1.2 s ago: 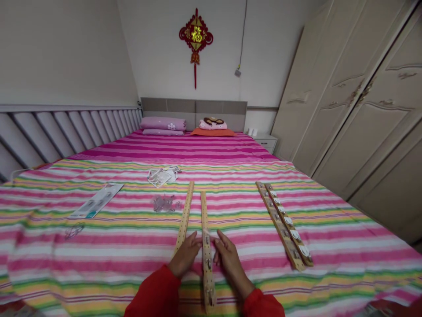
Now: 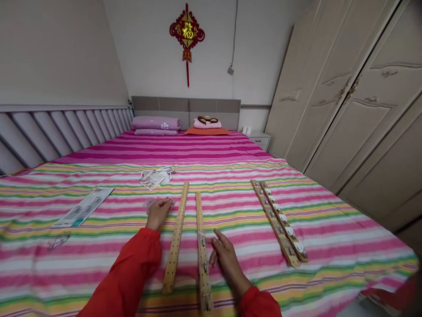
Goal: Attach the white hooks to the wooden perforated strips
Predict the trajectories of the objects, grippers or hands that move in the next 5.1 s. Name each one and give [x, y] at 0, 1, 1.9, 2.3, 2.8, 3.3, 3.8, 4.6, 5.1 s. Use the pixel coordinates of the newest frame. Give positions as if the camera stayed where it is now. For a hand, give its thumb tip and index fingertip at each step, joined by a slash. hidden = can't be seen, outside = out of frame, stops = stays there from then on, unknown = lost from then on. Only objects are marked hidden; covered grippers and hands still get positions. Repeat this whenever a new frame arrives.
clear adhesive hook: [169, 203] [197, 244] [202, 246] [203, 257] [202, 245] [220, 222] [206, 223] [202, 224] [201, 224]
left hand: [174, 200]/[174, 206] [196, 243]/[196, 242] [199, 248]/[198, 244] [201, 252]/[203, 249] [198, 243]/[196, 240] [198, 247]/[205, 240] [207, 248]/[207, 238] [204, 247]/[205, 240] [206, 248]/[205, 242]
right hand: [213, 236]/[214, 229] [200, 252]/[199, 246] [208, 245]/[205, 249] [207, 251]/[206, 248] [208, 246]/[208, 248] [224, 219]/[225, 224] [207, 215]/[210, 220] [203, 217]/[206, 220] [204, 217]/[206, 220]

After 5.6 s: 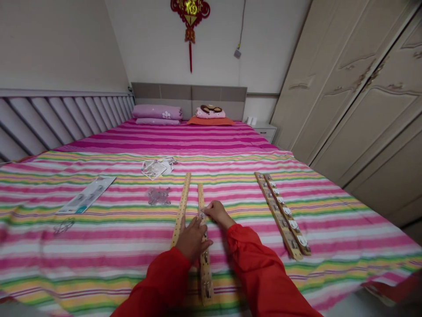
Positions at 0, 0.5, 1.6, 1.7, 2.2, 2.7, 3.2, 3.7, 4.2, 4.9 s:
left hand: [210, 240]/[206, 231] [210, 240]/[206, 230] [206, 240]/[207, 229] [205, 240]/[207, 227] [203, 246]/[207, 227] [205, 246]/[206, 225] [202, 241]/[204, 222] [199, 237]/[191, 219] [197, 234]/[194, 220] [171, 204]/[171, 207]
right hand: [200, 209]/[207, 213] [197, 210]/[207, 208] [211, 217]/[209, 217] [213, 223]/[206, 220] [213, 233]/[201, 223] [211, 234]/[203, 225] [216, 230]/[208, 226] [211, 237]/[212, 221] [214, 240]/[215, 227] [220, 239]/[218, 235]

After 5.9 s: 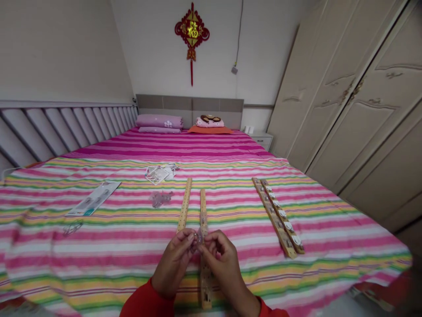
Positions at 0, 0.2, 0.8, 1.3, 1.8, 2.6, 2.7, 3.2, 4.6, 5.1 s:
clear adhesive hook: [198, 239] [202, 237] [209, 234] [204, 236] [203, 231] [207, 204] [206, 205] [204, 208] stops
left hand: [195, 235]/[194, 235] [199, 239]/[198, 237] [204, 249]/[201, 247] [205, 247]/[202, 242] [199, 233]/[199, 234] [199, 206]/[199, 205] [196, 208]/[201, 204] [196, 211]/[203, 204] [200, 207]/[203, 203] [201, 208]/[203, 205]
right hand: [200, 245]/[205, 242] [207, 240]/[207, 243] [218, 233]/[219, 238] [207, 243]/[209, 243] [213, 232]/[211, 230] [210, 203]/[212, 205] [209, 202]/[211, 203] [207, 204]/[208, 204] [205, 207]/[201, 202] [204, 208]/[199, 203]

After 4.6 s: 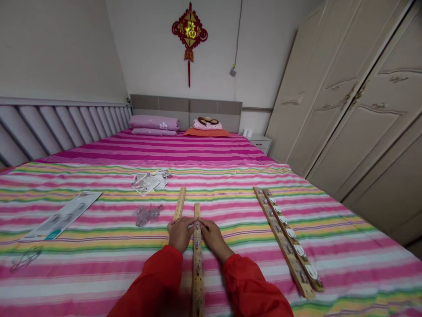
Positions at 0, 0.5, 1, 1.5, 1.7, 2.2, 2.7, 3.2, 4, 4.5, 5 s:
clear adhesive hook: hidden hidden hidden hidden [145, 211] [140, 218] [157, 229] [185, 246] [200, 208] stops
left hand: [194, 224]/[198, 219] [195, 225]/[198, 221] [187, 226]/[191, 220] [147, 224]/[154, 216] [150, 219]/[154, 217] [141, 215]/[139, 215] [154, 229]/[150, 227] [183, 240]/[181, 237] [186, 211]/[192, 206] [189, 213]/[196, 206] [195, 210]/[198, 206]
right hand: [201, 224]/[195, 218] [199, 225]/[193, 219] [201, 224]/[200, 215] [204, 222]/[203, 215] [204, 223]/[202, 216] [204, 223]/[203, 217] [207, 220]/[208, 223] [189, 241]/[192, 240] [202, 206]/[204, 208] [201, 206]/[203, 208] unknown

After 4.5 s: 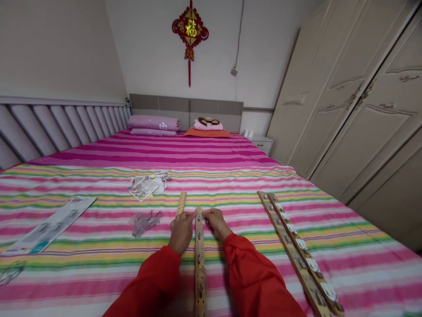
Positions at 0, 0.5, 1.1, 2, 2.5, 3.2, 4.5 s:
wooden perforated strip with clear hooks: [200, 262] [200, 262] [200, 262] [200, 262] [200, 262] [199, 269] [273, 240]
clear adhesive hook: [199, 217] [199, 217] [198, 219] [259, 201] stops
left hand: [190, 221]/[197, 213] [196, 218]/[199, 213] [196, 218]/[199, 213] [195, 219]/[197, 210] [172, 251]/[175, 239] [156, 264]/[163, 258] [158, 262]/[161, 257]

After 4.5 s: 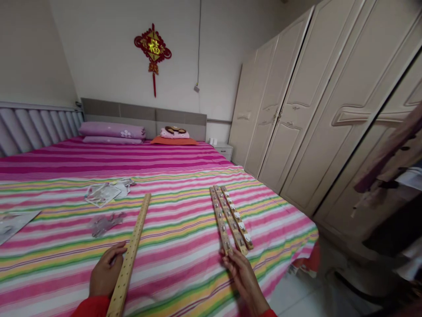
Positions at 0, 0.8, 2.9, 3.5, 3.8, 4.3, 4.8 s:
clear adhesive hook: hidden hidden [98, 231] [103, 234] [110, 245] [104, 248] [105, 250]
left hand: [121, 253]/[125, 251] [139, 251]/[130, 243] [98, 235]/[97, 235] [100, 241]/[98, 241] [109, 248]/[106, 248] [98, 251]/[98, 247] [99, 249]/[102, 247]
right hand: [228, 252]/[227, 248] [223, 272]/[224, 267] [149, 252]/[146, 242] [150, 251]/[146, 243] [150, 252]/[147, 244] [149, 252]/[147, 243] [151, 243]/[148, 240]

